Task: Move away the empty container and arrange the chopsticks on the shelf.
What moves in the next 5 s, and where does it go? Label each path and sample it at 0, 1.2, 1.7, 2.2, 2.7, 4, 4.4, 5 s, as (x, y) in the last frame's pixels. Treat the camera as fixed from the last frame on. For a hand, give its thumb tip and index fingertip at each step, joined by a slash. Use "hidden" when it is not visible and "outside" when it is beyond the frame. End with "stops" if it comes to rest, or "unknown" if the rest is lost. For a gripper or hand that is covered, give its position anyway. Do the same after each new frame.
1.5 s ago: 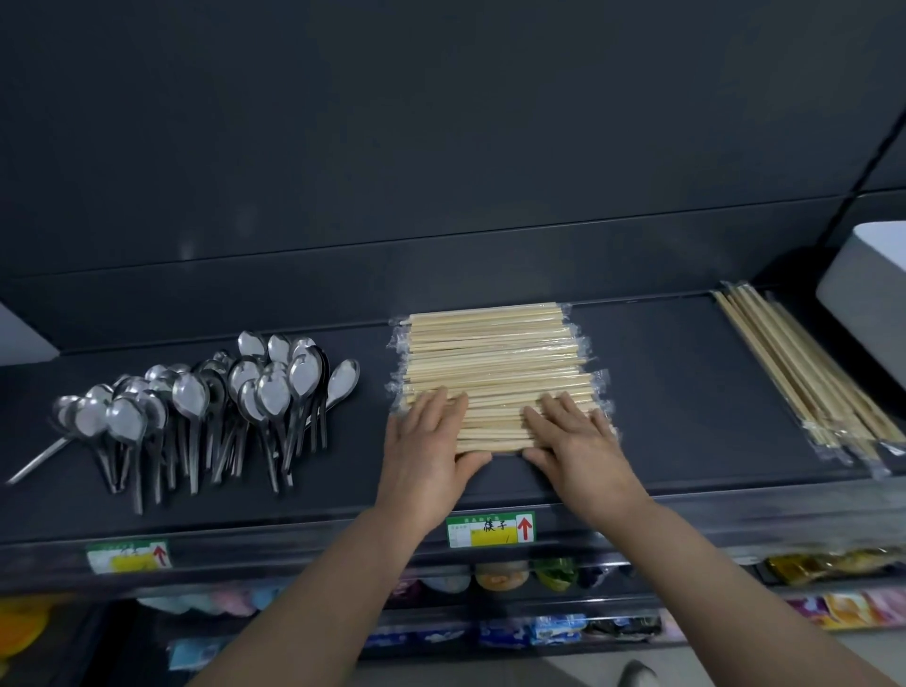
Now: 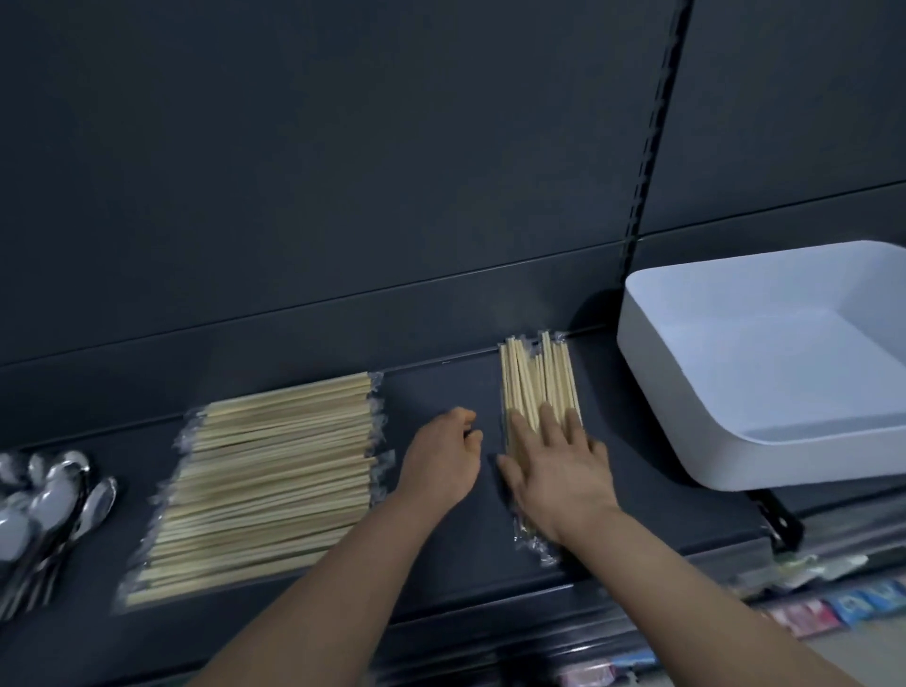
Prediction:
bundle of wrapped chopsticks: (529, 425) (462, 354) (296, 427) (126, 642) (153, 629) hidden hidden hidden
bundle of wrapped chopsticks: (549, 425) (549, 425) (549, 425) (549, 425) (549, 425) (515, 448) (493, 424) (498, 354)
left hand: (477, 426)/(471, 409) (493, 352)/(480, 335) (336, 382)/(316, 381) (153, 591)/(145, 570) (196, 590)/(161, 537) (524, 425)/(488, 417) (508, 404)/(498, 415) (518, 348)/(510, 329)
right hand: (505, 448)/(517, 399) (450, 422)/(452, 397) (407, 468)/(398, 462) (255, 613)/(262, 544) (277, 594)/(277, 524) (553, 443)/(529, 419) (561, 436)/(535, 409) (478, 413)/(475, 386)

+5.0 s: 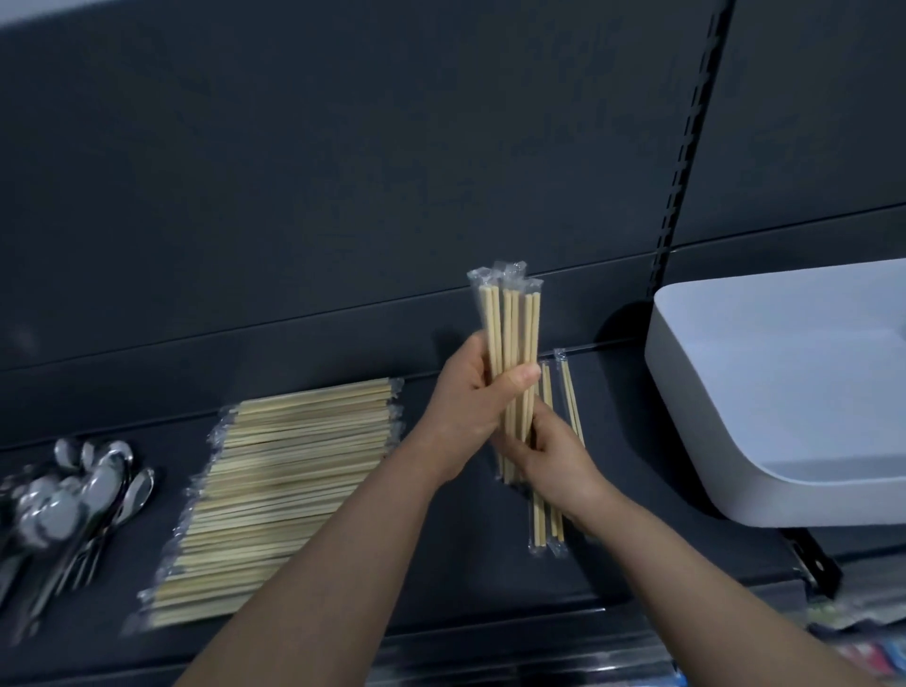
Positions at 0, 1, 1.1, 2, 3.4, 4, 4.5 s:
bundle of wrapped chopsticks: (511, 371) (250, 552) (245, 559) (267, 563) hidden hidden hidden
few wrapped chopstick pairs: (553, 448) (553, 448) (553, 448) (553, 448) (506, 413) (347, 383) (255, 535)
left hand: (533, 366)/(525, 345) (177, 539)/(162, 532) (174, 542)/(166, 531) (235, 600)/(221, 547) (523, 403)/(518, 412) (380, 392)/(373, 384) (200, 532)/(187, 518)
right hand: (492, 428)/(490, 401) (301, 565)/(272, 522) (270, 587)/(263, 528) (278, 581)/(292, 518) (568, 454)/(561, 425) (403, 459)/(398, 464) (298, 548)/(286, 510)

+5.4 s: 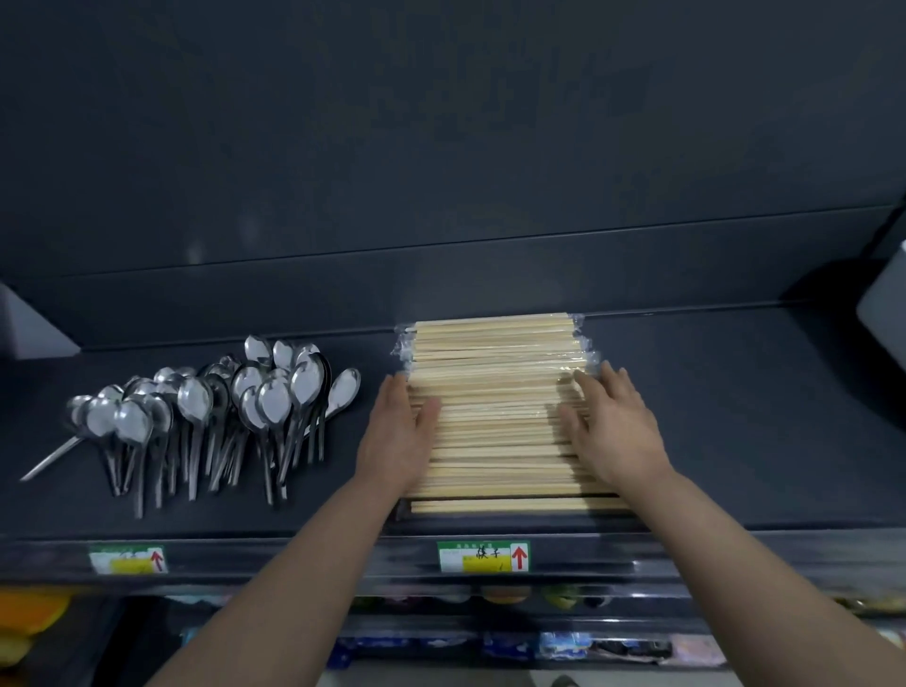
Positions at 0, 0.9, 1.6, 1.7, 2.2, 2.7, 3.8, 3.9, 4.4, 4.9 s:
left hand: (433, 395)/(399, 371) (436, 328)/(410, 314) (443, 371)/(416, 342) (438, 377)/(404, 350) (427, 397)/(399, 373) (432, 407)/(406, 367) (443, 335)/(412, 316) (444, 335)/(415, 315) (451, 333)/(414, 310) (435, 344)/(408, 321)
right hand: (565, 399)/(578, 367) (521, 351)/(528, 324) (517, 381)/(515, 350) (515, 399)/(515, 361) (512, 416)/(512, 377) (495, 465)/(508, 389) (524, 338)/(569, 310) (525, 333)/(568, 305) (533, 328)/(574, 305) (554, 340)/(583, 317)

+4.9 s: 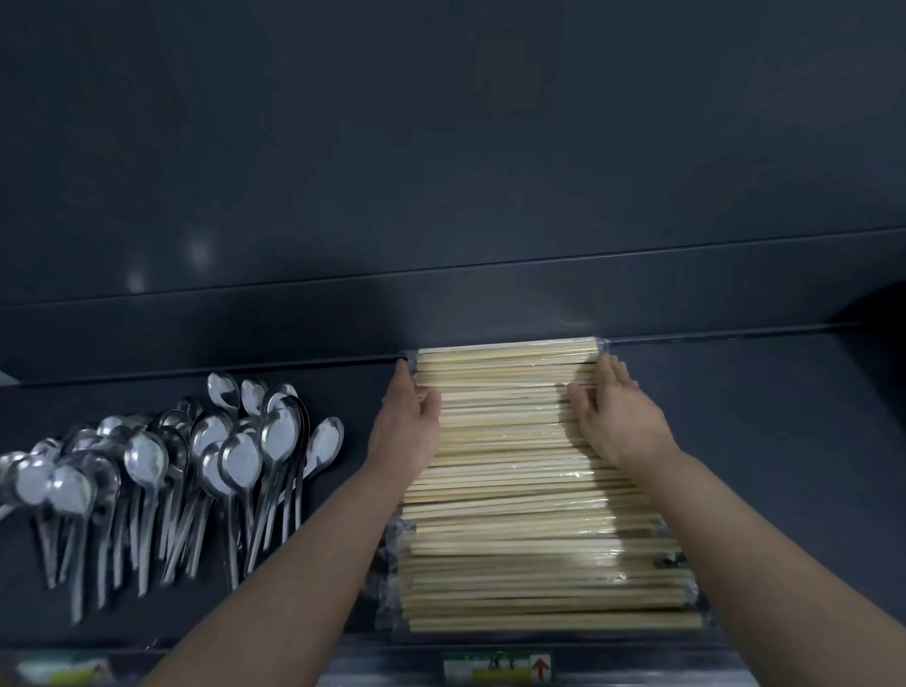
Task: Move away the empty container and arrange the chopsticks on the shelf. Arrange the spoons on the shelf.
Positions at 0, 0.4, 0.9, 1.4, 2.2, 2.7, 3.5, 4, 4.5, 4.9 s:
large pile of wrapped chopsticks: (520, 470) (517, 463) (517, 451) (515, 447) (517, 434) (516, 443) (525, 433) stops
pile of metal spoons: (167, 479) (167, 479) (167, 479) (167, 479) (167, 479) (167, 479) (167, 479) (167, 479) (152, 491) (174, 479)
left hand: (433, 385)/(400, 354) (428, 411)/(396, 381) (433, 455)/(404, 418) (431, 480)/(405, 439) (389, 555)/(394, 502) (419, 564)/(421, 507) (451, 544)/(459, 504) (176, 565)/(176, 516) outside (43, 496)/(42, 437)
right hand: (573, 383)/(606, 350) (595, 415)/(616, 375) (605, 457)/(617, 413) (600, 480)/(609, 430) (575, 552)/(572, 495) (546, 574)/(535, 511) (550, 542)/(524, 506) (298, 543)/(289, 507) (22, 540)/(37, 480) (66, 513)/(88, 465)

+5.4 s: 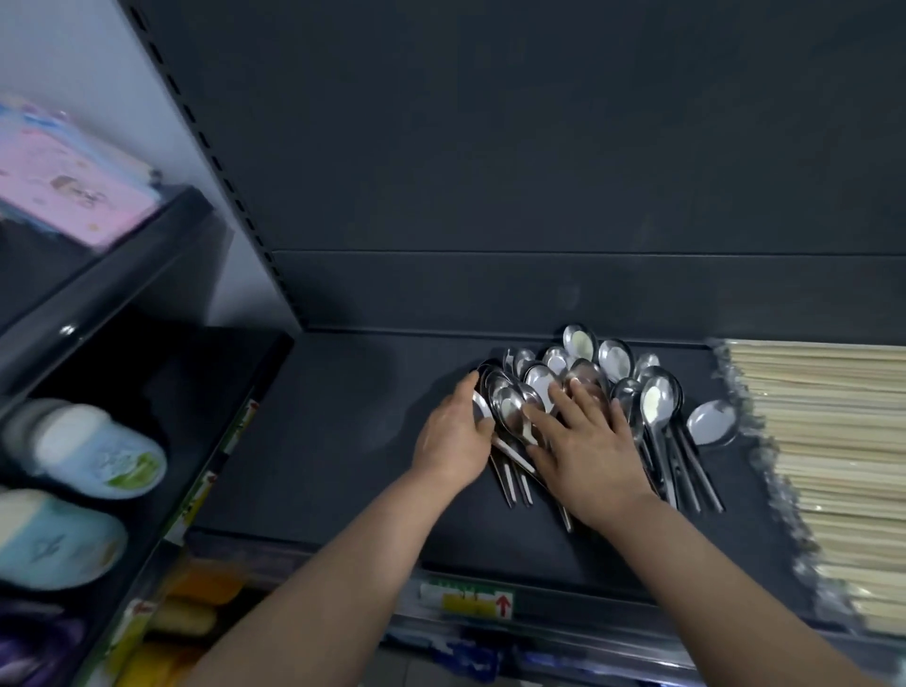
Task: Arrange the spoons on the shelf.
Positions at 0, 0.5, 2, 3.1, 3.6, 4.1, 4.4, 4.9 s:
pile of metal spoons: (602, 418) (622, 422) stops
small stack of metal spoons: hidden (502, 418) (602, 424) (610, 434) (583, 433) (532, 434) (465, 422) (365, 367)
left hand: (488, 415)/(473, 365) (461, 379)/(465, 387) (540, 385)/(537, 391) (515, 383)/(507, 390) (532, 381)/(505, 371) (501, 369)/(493, 375) (430, 383)/(433, 380) (328, 370)/(333, 368)
right hand: (528, 438)/(522, 394) (516, 416)/(514, 402) (612, 433)/(600, 421) (619, 429)/(619, 401) (584, 434)/(579, 421) (543, 420)/(522, 417) (467, 423)/(449, 416) (407, 369)/(389, 353)

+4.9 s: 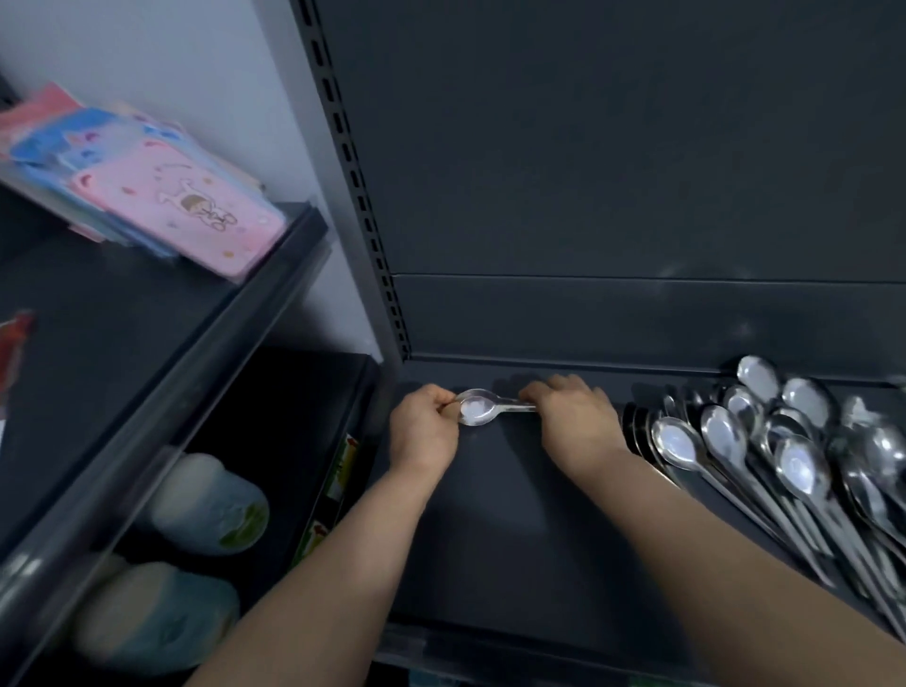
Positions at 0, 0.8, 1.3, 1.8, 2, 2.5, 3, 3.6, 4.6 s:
small stack of metal spoons: hidden hidden (700, 467) (692, 461) (757, 467) (707, 467) (682, 477) (613, 468) (507, 420)
left hand: (454, 408)/(461, 406) (546, 426)/(551, 417) (602, 417)/(591, 406) (644, 420)/(645, 428) (642, 408)/(629, 411) (600, 424)/(588, 437) (630, 428)/(621, 424) (554, 437)/(564, 439) (474, 404)/(463, 398)
right hand: (552, 410)/(523, 389) (656, 452)/(629, 422) (700, 493)/(679, 480) (705, 476)/(682, 455) (775, 489)/(752, 451) (726, 475)/(707, 443) (696, 459)/(671, 469) (646, 487)/(627, 479) (570, 454)/(546, 431)

